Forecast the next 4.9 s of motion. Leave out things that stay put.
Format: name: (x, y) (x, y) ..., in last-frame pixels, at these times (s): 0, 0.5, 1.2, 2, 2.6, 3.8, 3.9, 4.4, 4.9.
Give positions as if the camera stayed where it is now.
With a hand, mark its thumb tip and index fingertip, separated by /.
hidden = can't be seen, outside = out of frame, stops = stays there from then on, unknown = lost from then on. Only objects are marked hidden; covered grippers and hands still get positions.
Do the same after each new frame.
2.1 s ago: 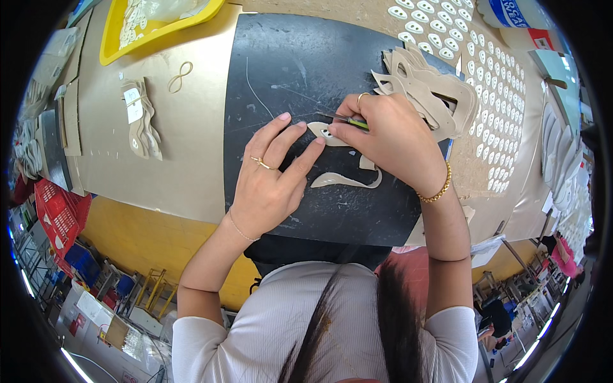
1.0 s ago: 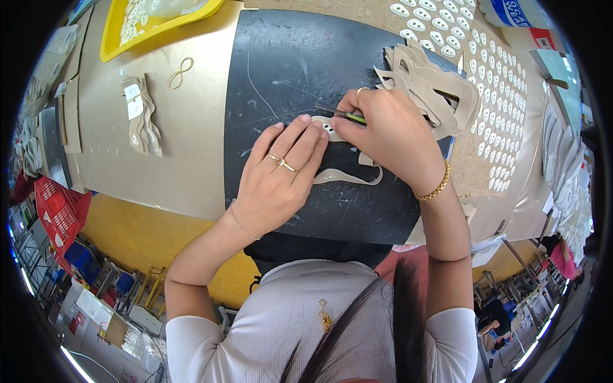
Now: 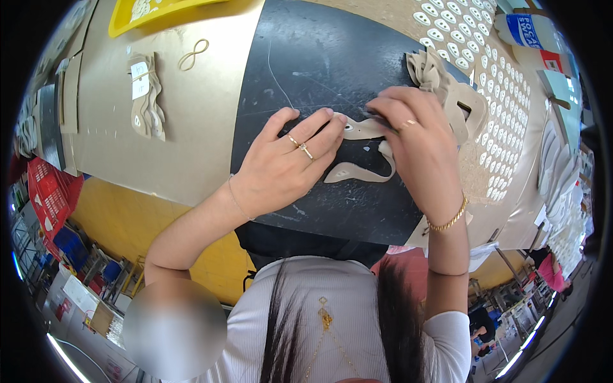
green-handled thread snips: (379, 119) hidden hidden hidden hidden (420, 189) (428, 195) (446, 241) (458, 237)
beige U-shaped shoe eyestay piece: (387, 150) (385, 130) (387, 126) (388, 124) (397, 147) (412, 187) (427, 190) (451, 224) (451, 222)
left hand: (320, 155)/(333, 135) (320, 156)/(342, 136) (320, 153)/(340, 134) (312, 151)/(333, 124) (311, 144)/(333, 116) (312, 145)/(343, 135) (310, 143)/(342, 134) (304, 138)/(333, 130) (305, 137)/(333, 129)
right hand: (384, 128)/(377, 107) (370, 175)/(368, 171) (373, 163)/(365, 154) (360, 158)/(358, 153) (408, 136)/(417, 134) (406, 186)/(414, 172) (416, 190)/(420, 180) (444, 228)/(451, 226) (459, 225)/(466, 223)

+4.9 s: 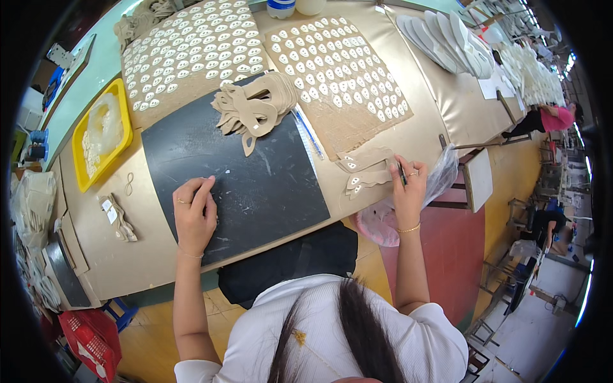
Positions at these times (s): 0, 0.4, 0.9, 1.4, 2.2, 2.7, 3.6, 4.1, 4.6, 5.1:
green-handled thread snips: (401, 173) (350, 112) (332, 90) (329, 91) (286, 181) (269, 191) (269, 171) (275, 184) stops
beige U-shaped shoe eyestay piece: hidden hidden hidden hidden (253, 101) (251, 104) (253, 155) (275, 157) stops
small white eyelet insert: hidden hidden hidden hidden (265, 181) (254, 188) (254, 190) stops
left hand: (207, 195)/(211, 178) (212, 191)/(214, 176) (259, 150)/(266, 132) (329, 151)/(332, 133) (226, 111)/(239, 94) (226, 128)/(225, 116) (253, 214)/(249, 198) (253, 226)/(251, 205) stops
right hand: (390, 164)/(397, 158) (350, 119)/(353, 105) (344, 89)/(341, 91) (337, 87)/(337, 86) (280, 186)/(280, 177) (264, 198)/(266, 187) (255, 185)/(264, 172) (262, 190)/(263, 180) stops

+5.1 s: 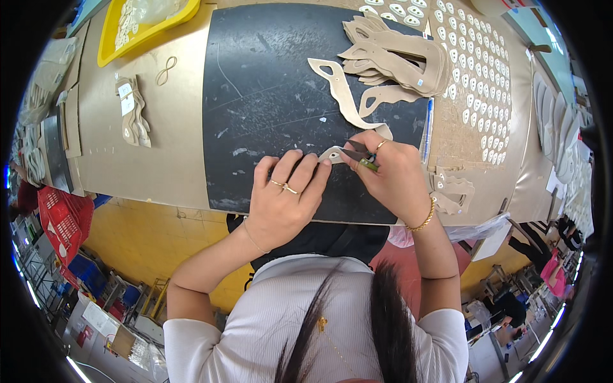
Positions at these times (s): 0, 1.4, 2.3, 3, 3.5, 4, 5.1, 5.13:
green-handled thread snips: (361, 157) (367, 143) (364, 139) (366, 136) (361, 133) (363, 131) (353, 129) (353, 129)
beige U-shaped shoe eyestay piece: (381, 129) (379, 124) (372, 118) (369, 117) (366, 112) (361, 114) (355, 114) (355, 115)
left hand: (313, 186)/(323, 164) (321, 188)/(323, 173) (324, 184)/(333, 158) (327, 183)/(335, 160) (328, 180)/(338, 154) (325, 176)/(341, 153) (319, 180)/(332, 154) (318, 181)/(332, 154)
right hand: (345, 159)/(352, 144) (354, 150)/(366, 137) (348, 147)/(364, 132) (350, 148)/(367, 136) (349, 142)/(370, 133) (349, 142)/(362, 128) stops

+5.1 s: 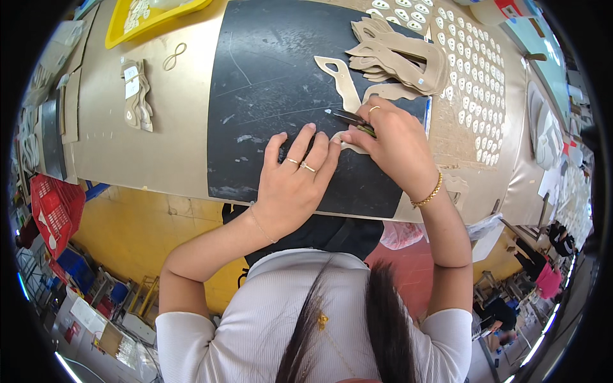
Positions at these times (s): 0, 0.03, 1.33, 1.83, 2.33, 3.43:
green-handled thread snips: (353, 120) (353, 120) (349, 113) (354, 188) (349, 190) (444, 130)
beige U-shaped shoe eyestay piece: (356, 106) (356, 107) (351, 98) (384, 110) (384, 111) (375, 106)
left hand: (319, 168)/(333, 143) (318, 169)/(333, 143) (304, 173)/(323, 148) (309, 174)/(323, 151) (311, 174)/(324, 155) (298, 167)/(323, 148)
right hand: (348, 135)/(360, 123) (348, 136)/(360, 123) (337, 132)/(356, 117) (368, 177)/(341, 151) (365, 177)/(339, 150) (439, 132)/(442, 129)

